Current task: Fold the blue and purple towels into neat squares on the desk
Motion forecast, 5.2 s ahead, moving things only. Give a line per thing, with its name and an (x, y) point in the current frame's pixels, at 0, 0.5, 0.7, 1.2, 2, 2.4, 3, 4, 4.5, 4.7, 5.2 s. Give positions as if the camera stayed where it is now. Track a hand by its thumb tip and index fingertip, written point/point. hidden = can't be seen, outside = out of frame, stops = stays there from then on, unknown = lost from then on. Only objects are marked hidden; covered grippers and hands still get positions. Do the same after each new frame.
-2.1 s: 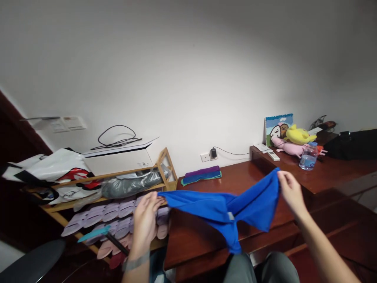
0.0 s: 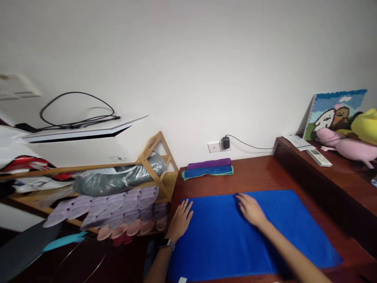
left hand: (190, 211)/(192, 201) (188, 217)/(188, 206) (188, 217)/(188, 206) (186, 215)/(185, 205) (189, 215)/(184, 202) (188, 215)/(184, 202) (183, 211)/(181, 201) (186, 264)/(187, 243) (192, 254)/(192, 234) (190, 254)/(191, 235) (191, 232)/(191, 218)
right hand: (241, 203)/(236, 195) (239, 203)/(238, 193) (277, 198)/(276, 189) (286, 199)/(288, 190) (209, 214)/(210, 201) (284, 197)/(284, 188) (296, 205)/(292, 194) (196, 257)/(197, 234) (287, 236)/(282, 221) (311, 237)/(307, 221) (275, 223)/(272, 209)

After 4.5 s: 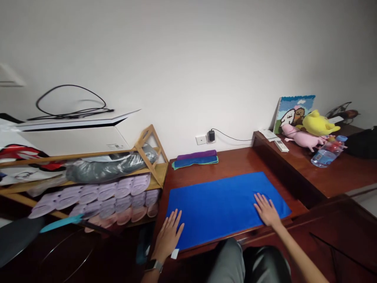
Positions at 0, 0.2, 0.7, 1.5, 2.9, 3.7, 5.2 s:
left hand: (182, 225)/(182, 211) (180, 225)/(181, 211) (181, 209)/(180, 199) (183, 198)/(181, 189) (180, 198)/(175, 189) (177, 198)/(174, 189) (278, 211)/(273, 208)
right hand: (256, 204)/(254, 195) (272, 204)/(272, 194) (247, 196)/(246, 187) (210, 190)/(210, 181) (196, 201)/(196, 191) (260, 181)/(260, 174) (260, 169)/(260, 169)

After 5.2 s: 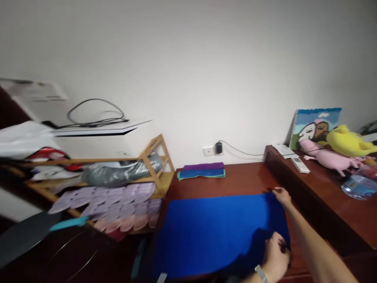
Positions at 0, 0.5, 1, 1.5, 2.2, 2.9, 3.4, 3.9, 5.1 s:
blue towel: (221, 233) (189, 245) (185, 249) (181, 246) outside outside outside outside outside
left hand: (296, 254)/(289, 247) (177, 272)/(176, 275) (150, 282)/outside (152, 279)/(156, 279) (117, 265)/(117, 261) (130, 242)/(135, 229) (142, 218)/(146, 210) (150, 214)/(157, 207) (150, 221)/(155, 213)
right hand: (273, 190)/(273, 189) (196, 192)/(194, 193) (172, 211)/(170, 209) (172, 207)/(168, 207) (228, 214)/(231, 209) (283, 229)/(277, 219) (285, 225)/(273, 208) (280, 220)/(270, 209) (296, 237)/(284, 225)

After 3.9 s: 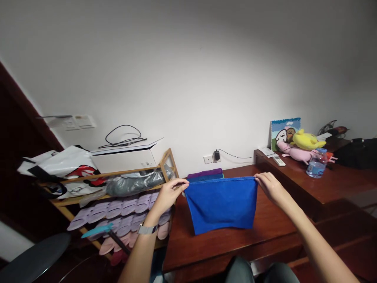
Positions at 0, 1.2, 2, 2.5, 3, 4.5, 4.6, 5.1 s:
blue towel: (222, 204) (223, 207) (223, 202) (226, 205) (227, 215) (232, 224) (231, 223) (227, 224)
left hand: (187, 186)/(188, 186) (189, 188)/(188, 187) (202, 189)/(201, 191) (182, 180)/(182, 179) (199, 188)/(198, 189) (207, 193)/(207, 196) (206, 192)/(207, 194) (223, 196)/(222, 190)
right hand: (257, 182)/(253, 179) (263, 184)/(259, 182) (247, 184)/(245, 187) (271, 171)/(269, 169) (255, 184)/(252, 185) (239, 187)/(238, 188) (238, 185)/(237, 186) (225, 195)/(224, 189)

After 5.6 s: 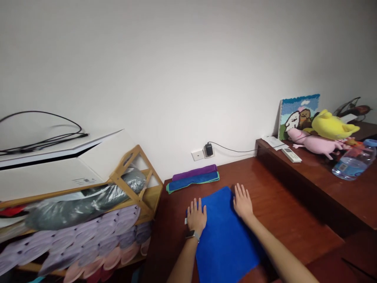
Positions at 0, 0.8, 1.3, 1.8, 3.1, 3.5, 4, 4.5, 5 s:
left hand: (204, 207)/(200, 199) (211, 238)/(209, 223) (216, 232)/(214, 217) (222, 214)/(218, 203) (239, 211)/(234, 200) (196, 222)/(191, 212) (196, 221)/(192, 210) (253, 244)/(247, 226) (195, 268)/(188, 247)
right hand: (234, 199)/(234, 187) (237, 215)/(239, 203) (237, 210)/(238, 198) (239, 209)/(239, 198) (240, 209)/(238, 197) (240, 208)/(238, 197) (246, 217)/(244, 203) (251, 241)/(248, 224) (250, 241)/(248, 224)

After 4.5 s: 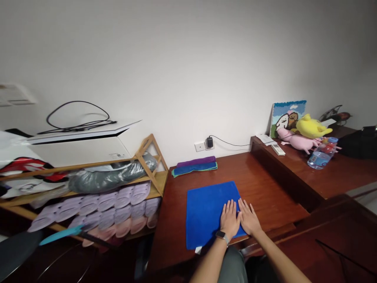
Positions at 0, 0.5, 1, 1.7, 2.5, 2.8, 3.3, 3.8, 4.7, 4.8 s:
left hand: (240, 212)/(236, 201) (195, 227)/(190, 214) (200, 223)/(197, 210) (197, 217)/(192, 207) (199, 216)/(196, 204) (239, 203)/(235, 193) (195, 207)/(189, 198) (196, 207)/(190, 198) (219, 193)/(215, 185) (204, 193)/(200, 185)
right hand: (239, 212)/(237, 201) (238, 212)/(238, 201) (238, 219)/(237, 207) (239, 220)/(239, 207) (233, 203)/(233, 193) (235, 206)/(232, 196) (234, 203)/(234, 194) (229, 190)/(230, 183) stops

